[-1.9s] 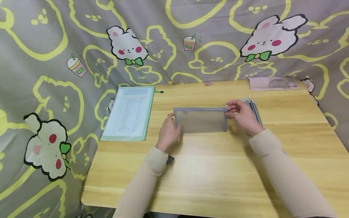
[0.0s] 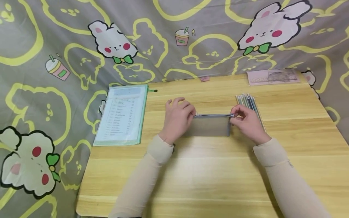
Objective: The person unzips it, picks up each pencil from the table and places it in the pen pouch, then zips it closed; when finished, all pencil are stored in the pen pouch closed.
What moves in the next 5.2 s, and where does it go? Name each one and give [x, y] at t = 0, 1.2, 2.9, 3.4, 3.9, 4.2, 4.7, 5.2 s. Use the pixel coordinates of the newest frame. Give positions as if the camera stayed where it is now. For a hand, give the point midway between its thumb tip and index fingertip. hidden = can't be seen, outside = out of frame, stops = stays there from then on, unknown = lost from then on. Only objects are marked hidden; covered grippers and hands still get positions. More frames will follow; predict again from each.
gray mesh zipper pen pouch: [204, 125] [204, 124] [208, 145] [207, 141] [207, 143] [210, 143] [208, 140] [203, 138]
left hand: [193, 112] [199, 126] [184, 143] [182, 142] [190, 140] [194, 142] [193, 141] [188, 140]
right hand: [232, 117] [236, 122] [231, 134] unknown

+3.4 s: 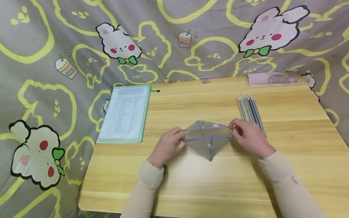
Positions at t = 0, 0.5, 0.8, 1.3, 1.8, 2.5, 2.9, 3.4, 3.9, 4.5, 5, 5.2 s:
gray mesh zipper pen pouch: [208, 139] [208, 141] [210, 141] [208, 138] [203, 136] [204, 135] [205, 135] [207, 138] [205, 140] [202, 139] [199, 140] [199, 140]
pale yellow pencil: [260, 116] [260, 116] [260, 116] [260, 116] [260, 116] [257, 116] [258, 116] [224, 126] [211, 133] [202, 136] [199, 139] [199, 139]
left hand: [183, 140] [191, 138] [195, 140] [194, 139] [189, 138] [190, 138] [192, 137] [194, 137] [194, 137] [189, 140] stops

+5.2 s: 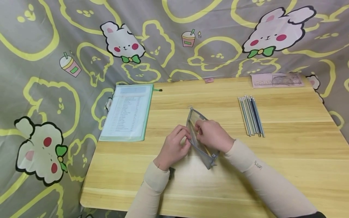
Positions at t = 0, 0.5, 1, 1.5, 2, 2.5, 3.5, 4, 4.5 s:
light blue pencil: [258, 117] [258, 117] [258, 117] [254, 116] [255, 117] [260, 120] [227, 128] [213, 136] [207, 135]
right hand: [199, 134] [225, 120] [261, 107] [258, 108] [260, 112] [261, 121] [225, 125] [211, 133] [206, 134]

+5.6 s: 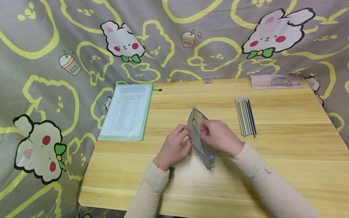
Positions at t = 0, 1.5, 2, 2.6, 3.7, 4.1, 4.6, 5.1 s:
dark blue pencil: [252, 116] [252, 116] [254, 117] [260, 119] [225, 129] [217, 135] [209, 135] [208, 134]
right hand: [203, 134] [254, 110] [254, 112] [256, 115] [223, 127] [215, 132] [208, 134] [206, 133]

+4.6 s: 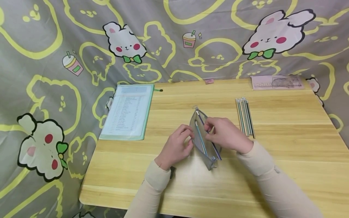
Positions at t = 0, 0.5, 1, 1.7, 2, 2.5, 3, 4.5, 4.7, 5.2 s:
dark blue pencil: [209, 135] [208, 134] [207, 136] [200, 138] stops
black pencil: [250, 118] [250, 118] [250, 118] [250, 118] [250, 118] [250, 118] [244, 119] [234, 116] [210, 124] [191, 133]
right hand: [208, 134] [206, 133] [205, 133] [211, 128] [228, 115] [251, 109] [250, 114] [242, 113] [227, 120] [208, 130]

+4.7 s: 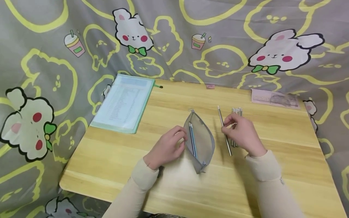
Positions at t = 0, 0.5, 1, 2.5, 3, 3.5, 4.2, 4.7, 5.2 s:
black pencil: [225, 131] [204, 137] [197, 137] hidden hidden hidden hidden hidden hidden
gray-green pencil: [243, 127] [243, 127] [243, 127] [243, 127] [240, 129] [240, 129] [236, 131] [219, 139] [203, 143]
right hand: [226, 128] [206, 134] [201, 134] [239, 123] [242, 121] [242, 123] [236, 126] [219, 134] [202, 137]

